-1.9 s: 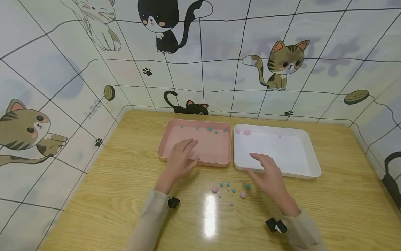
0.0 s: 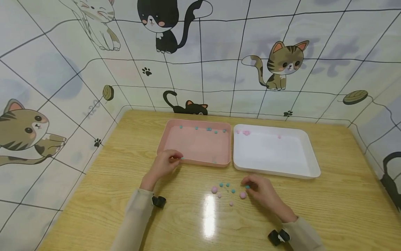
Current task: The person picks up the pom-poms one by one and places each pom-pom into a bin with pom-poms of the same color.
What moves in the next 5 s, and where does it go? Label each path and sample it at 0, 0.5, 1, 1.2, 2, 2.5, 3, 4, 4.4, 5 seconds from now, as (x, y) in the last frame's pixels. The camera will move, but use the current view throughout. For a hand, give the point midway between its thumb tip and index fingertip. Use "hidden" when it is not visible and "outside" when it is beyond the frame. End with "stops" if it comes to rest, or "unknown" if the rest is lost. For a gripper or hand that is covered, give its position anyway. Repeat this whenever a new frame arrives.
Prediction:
large teal pom-pom: (247, 187) (248, 186) (248, 184) (246, 183) (233, 169) (220, 162) hidden hidden hidden hidden
right hand: (247, 187) (248, 187) (248, 185) (247, 184) (235, 170) (224, 163) (217, 155) (210, 141) (207, 137) (205, 133)

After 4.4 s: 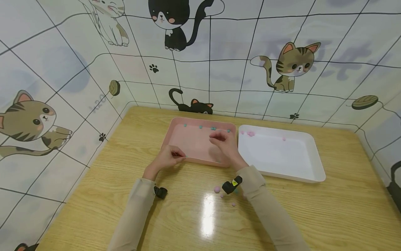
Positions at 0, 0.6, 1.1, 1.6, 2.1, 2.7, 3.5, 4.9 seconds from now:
right hand: (212, 136) (210, 132) (212, 132) (217, 134) (222, 149) (229, 164) (236, 183) (237, 189)

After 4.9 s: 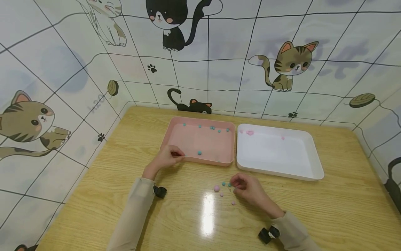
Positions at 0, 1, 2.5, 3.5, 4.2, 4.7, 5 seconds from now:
right hand: (235, 188) (232, 174) (221, 149) (213, 134) (211, 127) (211, 124) (212, 123)

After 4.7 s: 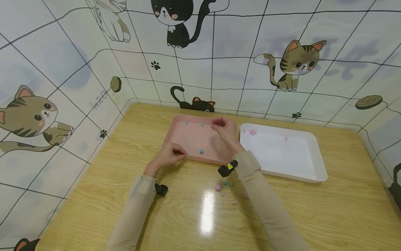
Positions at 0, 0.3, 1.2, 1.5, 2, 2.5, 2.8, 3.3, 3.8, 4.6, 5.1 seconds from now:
right hand: (215, 123) (215, 122) (219, 126) (221, 129) (223, 138) (224, 147) (225, 153) (228, 166) (230, 175) (230, 182) (230, 183)

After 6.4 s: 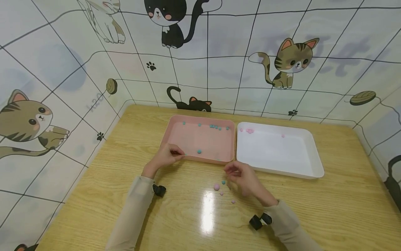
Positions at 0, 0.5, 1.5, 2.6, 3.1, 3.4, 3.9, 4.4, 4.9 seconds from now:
right hand: (229, 174) (228, 161) (223, 142) (220, 131) (220, 128) (220, 129) (222, 135) (223, 147) (225, 161)

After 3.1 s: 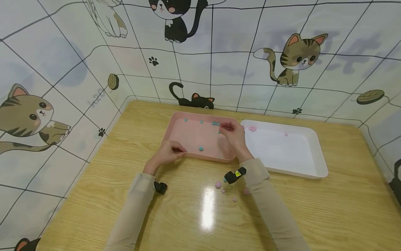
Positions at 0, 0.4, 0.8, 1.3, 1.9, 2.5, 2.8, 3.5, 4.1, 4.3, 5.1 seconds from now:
right hand: (223, 126) (223, 127) (226, 133) (226, 145) (228, 159) (227, 174) (226, 177) (225, 181) (224, 182) (224, 182) (226, 175)

